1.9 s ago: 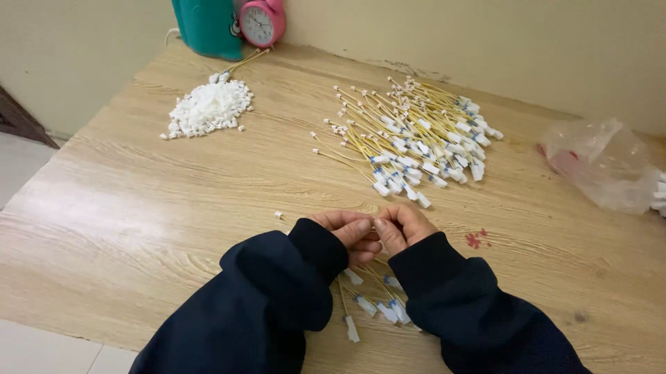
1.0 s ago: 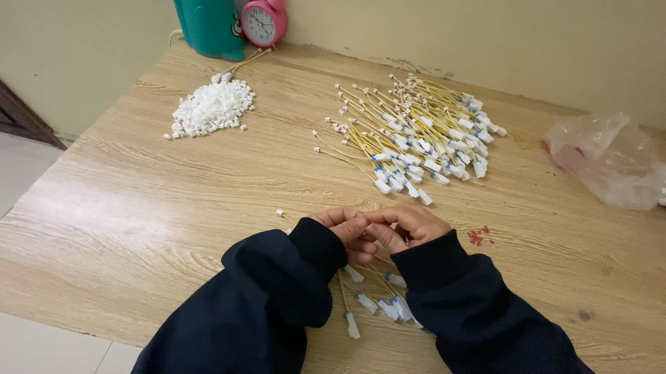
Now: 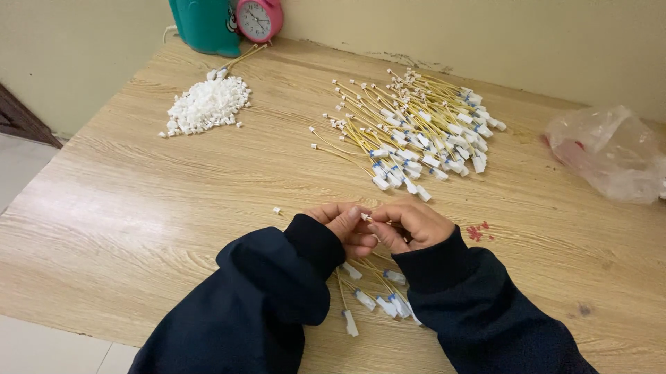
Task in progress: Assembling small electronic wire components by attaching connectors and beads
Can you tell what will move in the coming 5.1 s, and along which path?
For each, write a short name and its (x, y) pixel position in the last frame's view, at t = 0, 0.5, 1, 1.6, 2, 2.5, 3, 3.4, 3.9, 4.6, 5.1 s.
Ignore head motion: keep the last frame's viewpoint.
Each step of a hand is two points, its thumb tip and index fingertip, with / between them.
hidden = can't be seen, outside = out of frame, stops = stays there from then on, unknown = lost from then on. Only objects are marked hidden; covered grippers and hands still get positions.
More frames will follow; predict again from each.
yellow wire with white connectors: (389, 229) (388, 235) (389, 237) (391, 238) (399, 234) (402, 240) (397, 233) (397, 236) (395, 233) hidden hidden
left hand: (358, 209)/(368, 215) (361, 215)/(364, 225) (364, 217)/(364, 231) (364, 217)/(365, 230) (362, 214)/(363, 227) (368, 219)/(368, 231) (360, 214)/(362, 225) (367, 216)/(367, 231) (366, 216)/(367, 228) (311, 174)/(308, 164) (326, 187)/(324, 176)
right hand: (375, 219)/(374, 213) (371, 221)/(369, 217) (371, 223)/(368, 223) (371, 225)/(368, 220) (367, 227)/(368, 216) (371, 230)/(374, 217) (372, 225)/(373, 211) (370, 228)/(373, 217) (370, 223)/(371, 215) (401, 156)/(400, 141) (413, 273)/(413, 261)

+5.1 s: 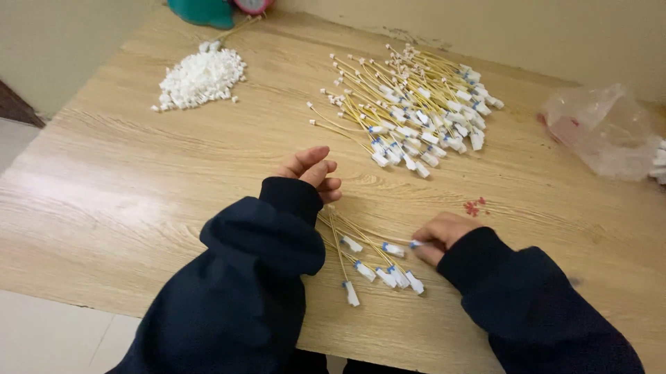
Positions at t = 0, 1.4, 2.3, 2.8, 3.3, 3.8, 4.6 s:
yellow wire with white connectors: (377, 233) (412, 225) (407, 226) (402, 221) (406, 221) (381, 223) (382, 220)
tiny red bead: hidden hidden hidden (485, 211) (482, 210) (374, 200) hidden
left hand: (328, 164)/(326, 153) (355, 186)/(361, 193) (355, 199)/(358, 199) (356, 198)/(356, 198) (361, 199)/(362, 196) (370, 200)/(372, 200) (368, 198)/(374, 204)
right hand: (413, 250)/(413, 238) (461, 257)/(454, 247) (463, 247)/(455, 247) (487, 213)/(489, 208) (485, 210)/(485, 212) (380, 198)/(379, 199) (375, 194)/(369, 188)

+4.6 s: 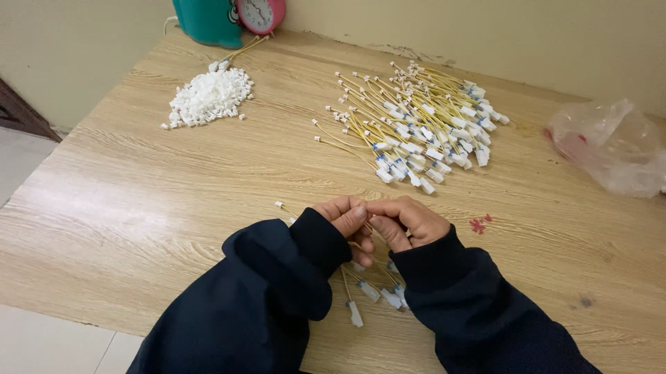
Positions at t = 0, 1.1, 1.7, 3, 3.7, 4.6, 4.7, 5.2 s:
yellow wire with white connectors: (379, 235) (388, 229) (394, 230) (395, 233) (397, 236) (403, 240) stops
left hand: (367, 212)/(373, 218) (361, 205)/(364, 204) (363, 208)/(363, 195) (362, 211)/(360, 198) (362, 212)/(361, 197) (369, 218)/(371, 204) (370, 219)/(375, 206) (365, 217)/(371, 199)
right hand: (373, 209)/(367, 203) (375, 214)/(372, 208) (378, 213)/(374, 208) (374, 218)/(369, 211) (373, 219)/(362, 208) (378, 223)/(376, 211) stops

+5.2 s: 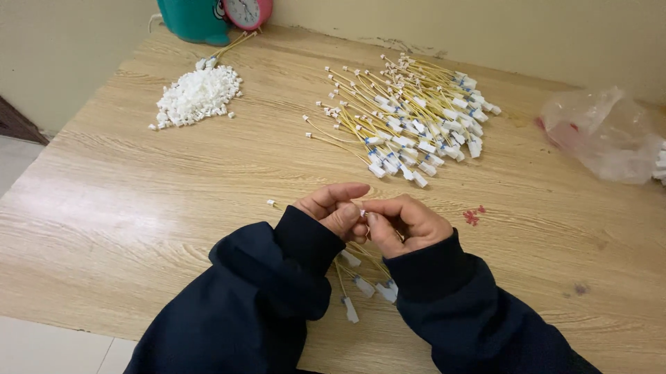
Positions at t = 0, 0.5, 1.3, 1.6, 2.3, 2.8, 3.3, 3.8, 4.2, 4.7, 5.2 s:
yellow wire with white connectors: (395, 229) (385, 138) hidden hidden hidden hidden hidden hidden hidden hidden hidden
yellow wire with white connectors: (338, 271) (338, 271) (359, 249) (394, 222) (398, 234) (386, 233) (390, 233) (392, 235) stops
left hand: (357, 209)/(363, 191) (300, 166)/(298, 152) (295, 161)/(297, 146) (337, 189)/(342, 167) (347, 197)/(351, 189) (344, 202)/(343, 200) (345, 204)/(344, 201) (347, 203)/(345, 202) stops
right hand: (369, 214)/(364, 203) (387, 132)/(376, 115) (384, 262)/(397, 266) (423, 266)/(432, 269) (446, 273)/(436, 275) (502, 229)/(500, 220) (493, 225)/(472, 221) (498, 229)/(491, 224) (499, 231)/(489, 225) (497, 233)/(487, 223) (481, 232)/(480, 226)

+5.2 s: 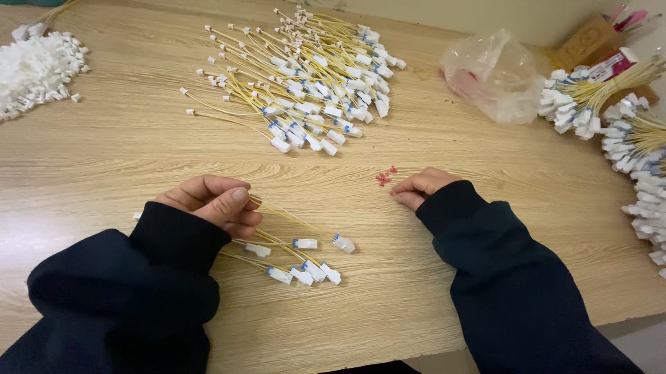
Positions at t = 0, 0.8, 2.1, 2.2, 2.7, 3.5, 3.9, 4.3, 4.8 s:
yellow wire with white connectors: (297, 219) (300, 230) (279, 215) (281, 218) (285, 221) (292, 197) stops
tiny red bead: (393, 193) (321, 187) hidden hidden hidden (254, 187) hidden hidden hidden
left hand: (246, 193)/(246, 189) (262, 192)/(262, 183) (254, 193)/(256, 189) (256, 199)/(256, 194) (257, 207)/(260, 200) (248, 178)/(253, 171) (253, 181)/(260, 190) (253, 182)/(257, 191) (249, 181)/(255, 192)
right hand: (396, 192)/(395, 186) (322, 180)/(320, 180) (241, 189)/(240, 185) (240, 193)/(241, 187) (252, 200)/(246, 197) (255, 192)/(252, 184) (255, 194)/(251, 184) (257, 196)/(255, 190) (249, 196)/(249, 188)

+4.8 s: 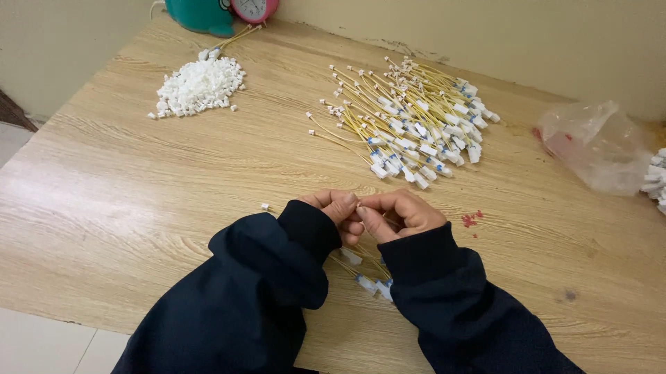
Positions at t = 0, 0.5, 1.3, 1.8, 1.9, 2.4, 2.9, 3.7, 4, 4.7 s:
yellow wire with white connectors: (392, 221) (393, 219) (387, 217) (390, 220) (391, 221) (395, 222) (394, 223) (366, 162) (353, 163) (353, 163)
yellow wire with white connectors: (359, 251) (359, 251) (359, 251) (359, 251) (359, 251) (359, 251) (359, 251) (359, 251) (359, 251) (361, 233)
left hand: (357, 197)/(357, 207) (360, 194)/(358, 206) (356, 197)/(355, 210) (357, 203)/(354, 214) (357, 202)/(355, 215) (357, 202)/(357, 216) (357, 202)/(355, 217) (306, 154)/(296, 152) (300, 156)/(295, 150) (315, 169)/(311, 160)
right hand: (363, 209)/(363, 203) (361, 207)/(364, 200) (369, 211)/(368, 205) (370, 209)/(368, 203) (369, 210)/(369, 203) (370, 212)/(371, 201) (369, 211)/(368, 204) (377, 180)/(370, 170) (376, 211)/(368, 204) (394, 253)/(398, 244)

